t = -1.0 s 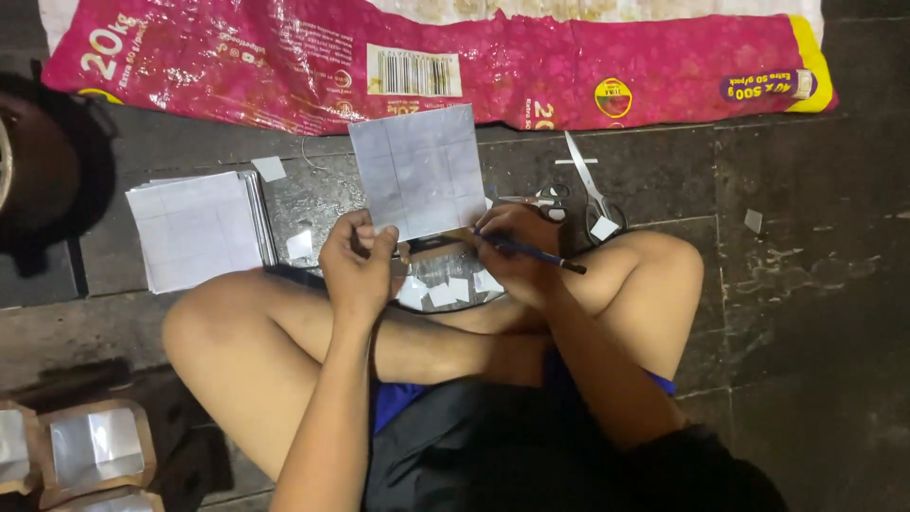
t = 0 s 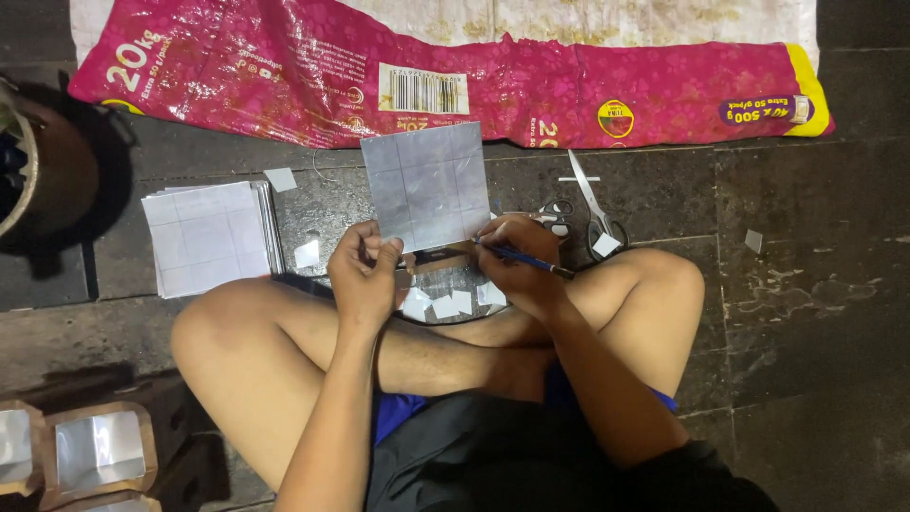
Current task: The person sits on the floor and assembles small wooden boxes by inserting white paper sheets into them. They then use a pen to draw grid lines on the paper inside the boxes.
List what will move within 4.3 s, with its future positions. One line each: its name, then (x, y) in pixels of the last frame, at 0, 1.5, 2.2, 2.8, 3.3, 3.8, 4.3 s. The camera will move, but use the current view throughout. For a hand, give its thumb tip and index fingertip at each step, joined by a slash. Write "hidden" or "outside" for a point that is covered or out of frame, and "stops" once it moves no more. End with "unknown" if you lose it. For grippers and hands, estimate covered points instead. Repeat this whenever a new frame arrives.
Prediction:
dark blue pen: (523, 257) (573, 248) (472, 270) (469, 270) (465, 265) (486, 252) (518, 245)
left hand: (393, 243)/(384, 230) (395, 245)/(386, 230) (394, 245)/(386, 234) (393, 245)/(387, 232) (394, 244)/(387, 232) (396, 242)/(388, 228) (387, 225)/(381, 218)
right hand: (476, 246)/(485, 249) (508, 229)/(524, 230) (419, 270)/(426, 266) (416, 266)/(424, 265) (413, 262)/(423, 263) (432, 253)/(445, 250) (512, 267)/(520, 252)

